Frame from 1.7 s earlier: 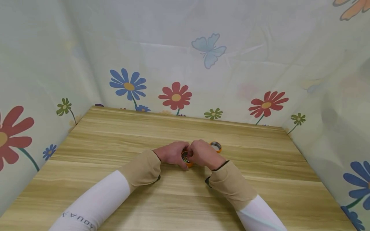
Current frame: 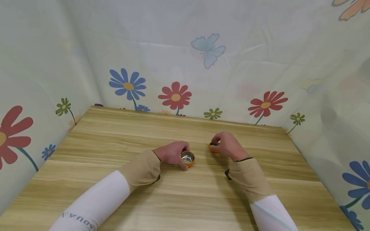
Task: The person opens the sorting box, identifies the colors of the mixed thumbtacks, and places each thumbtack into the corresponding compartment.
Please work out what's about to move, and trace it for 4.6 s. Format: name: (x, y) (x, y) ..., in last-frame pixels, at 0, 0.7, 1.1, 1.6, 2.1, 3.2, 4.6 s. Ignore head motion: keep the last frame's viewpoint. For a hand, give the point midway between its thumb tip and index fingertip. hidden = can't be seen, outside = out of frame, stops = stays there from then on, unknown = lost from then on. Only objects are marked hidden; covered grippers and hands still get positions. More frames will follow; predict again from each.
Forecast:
round orange tin lid: (214, 148) (215, 147) (215, 146) (214, 147) (214, 147) (216, 143) (214, 140)

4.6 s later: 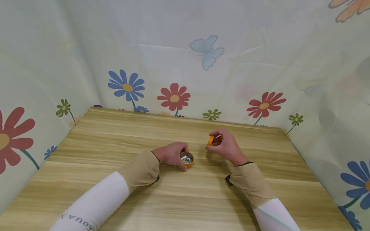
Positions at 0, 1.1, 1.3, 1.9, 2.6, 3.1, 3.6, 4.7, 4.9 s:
round orange tin lid: (213, 141) (209, 141) (208, 142) (201, 145) (195, 150) (192, 152) (192, 153) (188, 155) (187, 155)
right hand: (210, 141) (208, 140) (207, 142) (201, 146) (196, 151) (192, 154) (192, 154) (188, 157) (188, 157)

